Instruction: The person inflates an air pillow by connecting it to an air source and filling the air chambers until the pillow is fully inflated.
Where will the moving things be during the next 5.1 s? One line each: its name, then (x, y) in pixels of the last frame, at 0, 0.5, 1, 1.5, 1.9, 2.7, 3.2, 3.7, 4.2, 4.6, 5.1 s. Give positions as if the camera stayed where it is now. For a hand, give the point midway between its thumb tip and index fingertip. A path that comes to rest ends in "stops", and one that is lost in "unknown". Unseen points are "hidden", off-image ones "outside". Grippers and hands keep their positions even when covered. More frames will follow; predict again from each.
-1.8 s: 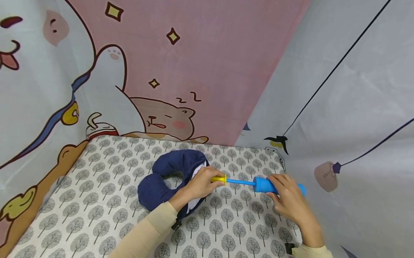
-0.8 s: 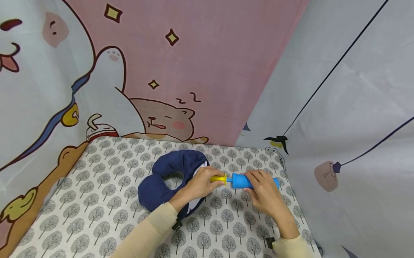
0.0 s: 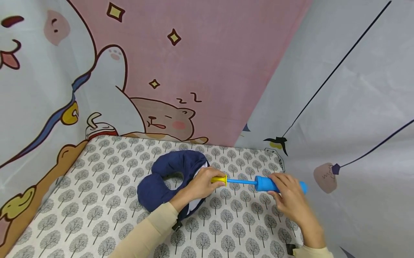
blue hand air pump with yellow nozzle: (267, 184) (251, 182) (243, 182) (264, 184) (268, 185) (245, 182) (252, 183) (271, 184) (258, 182) (247, 182) (245, 181)
right hand: (273, 185) (255, 183) (247, 183) (271, 184) (274, 185) (249, 183) (257, 183) (277, 184) (262, 182) (251, 182) (249, 182)

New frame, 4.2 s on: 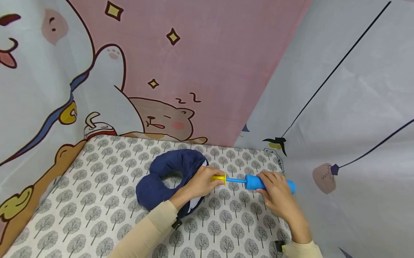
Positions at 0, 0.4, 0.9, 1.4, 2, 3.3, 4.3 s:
blue hand air pump with yellow nozzle: (257, 183) (246, 182) (244, 182) (262, 183) (260, 180) (251, 181) (260, 185)
right hand: (261, 183) (250, 183) (248, 183) (268, 183) (265, 181) (257, 182) (265, 185)

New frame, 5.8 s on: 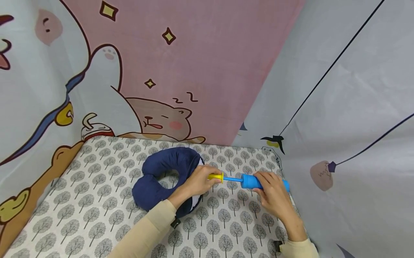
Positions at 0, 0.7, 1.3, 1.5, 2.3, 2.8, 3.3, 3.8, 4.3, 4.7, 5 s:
blue hand air pump with yellow nozzle: (253, 182) (270, 182) (252, 181) (247, 180) (237, 179) (257, 183) (270, 183) (259, 182) (246, 181) (239, 180) (242, 180)
right hand: (258, 182) (276, 183) (257, 181) (251, 180) (240, 179) (262, 182) (277, 183) (264, 182) (249, 181) (241, 180) (244, 180)

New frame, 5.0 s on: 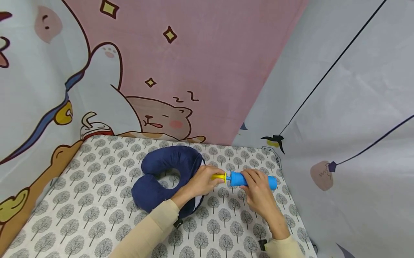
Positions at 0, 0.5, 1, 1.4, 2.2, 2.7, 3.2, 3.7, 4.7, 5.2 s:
blue hand air pump with yellow nozzle: (243, 179) (262, 180) (268, 180) (258, 180) (243, 179) (237, 178) (238, 179) (237, 181) stops
left hand: (230, 179) (228, 178) (228, 177) (229, 177) (228, 178) (228, 177) (228, 178) (229, 180) (228, 180) (218, 177)
right hand: (245, 180) (267, 180) (274, 179) (262, 179) (245, 178) (239, 177) (235, 178) (227, 181) stops

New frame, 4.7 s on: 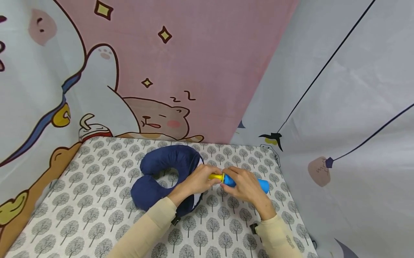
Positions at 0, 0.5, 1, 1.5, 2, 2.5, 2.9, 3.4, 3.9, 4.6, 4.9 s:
blue hand air pump with yellow nozzle: (235, 181) (234, 181) (234, 182) (234, 182) (234, 182) (235, 183) (235, 183) (236, 179) (235, 182) (254, 182) (260, 182)
left hand: (226, 179) (217, 176) (205, 172) (200, 174) (200, 175) (201, 176) (201, 176) (200, 176) (200, 175) (198, 172) (198, 172)
right hand: (226, 180) (226, 180) (226, 180) (226, 180) (227, 181) (226, 181) (227, 182) (228, 178) (227, 180) (248, 176) (255, 175)

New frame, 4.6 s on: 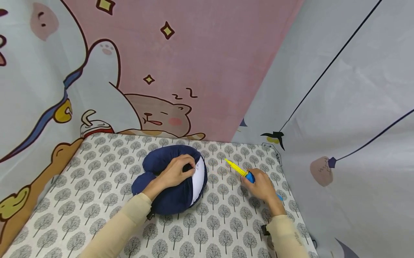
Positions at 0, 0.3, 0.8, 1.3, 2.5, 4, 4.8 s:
blue hand air pump with yellow nozzle: (256, 181) (261, 181) (261, 184) stops
right hand: (249, 175) (256, 174) (257, 176) (232, 169) (203, 168) stops

